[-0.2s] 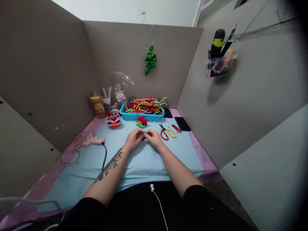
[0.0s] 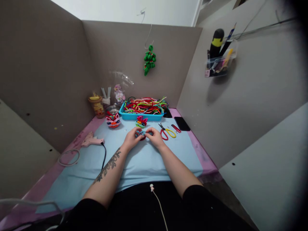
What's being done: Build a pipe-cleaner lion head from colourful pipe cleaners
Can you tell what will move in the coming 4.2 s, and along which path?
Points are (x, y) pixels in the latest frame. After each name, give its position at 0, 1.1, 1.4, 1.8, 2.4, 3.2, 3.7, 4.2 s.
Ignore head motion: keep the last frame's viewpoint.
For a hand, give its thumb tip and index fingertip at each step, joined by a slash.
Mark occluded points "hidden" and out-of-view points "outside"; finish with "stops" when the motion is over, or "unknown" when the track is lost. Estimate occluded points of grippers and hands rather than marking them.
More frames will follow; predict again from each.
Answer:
left hand: (143, 136)/(142, 130) (142, 135)/(144, 133) stops

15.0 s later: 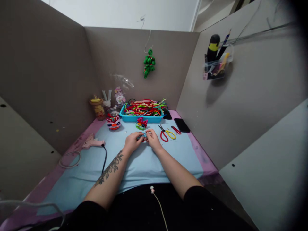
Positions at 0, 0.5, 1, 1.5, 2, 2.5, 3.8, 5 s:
left hand: (143, 137)/(144, 135) (142, 136)/(143, 134) (143, 137)/(143, 135) (142, 137)/(143, 134) (142, 138)/(143, 136) (142, 138)/(143, 135) (134, 133)/(134, 131) (134, 135)/(134, 130)
right hand: (146, 132)/(146, 132) (146, 135)/(145, 133) (146, 134)/(145, 137) (145, 135)/(144, 134) (145, 136)/(144, 137) (144, 136)/(144, 135) (153, 130)/(152, 128) (144, 139)/(143, 138)

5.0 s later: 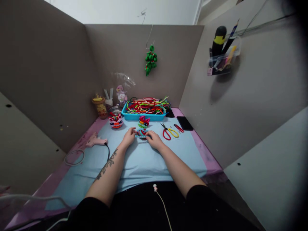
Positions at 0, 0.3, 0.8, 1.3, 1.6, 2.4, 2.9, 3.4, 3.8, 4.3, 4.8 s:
left hand: (136, 133)/(136, 129) (139, 132)/(136, 128) (142, 136)/(141, 128) (141, 133)/(142, 129) (139, 131)/(140, 127) (139, 132)/(140, 126) (138, 132)/(139, 126) (136, 131)/(138, 125) (136, 131)/(138, 126) (135, 131)/(134, 127) (142, 136)/(143, 135)
right hand: (147, 137)/(145, 137) (148, 136)/(146, 136) (150, 134)/(147, 133) (151, 133)/(148, 132) (151, 132)/(150, 130) (150, 130)/(152, 129) (150, 130)/(152, 129) (152, 129)/(152, 127) (150, 130)/(150, 129) (150, 132)/(149, 131) (146, 135)/(144, 132)

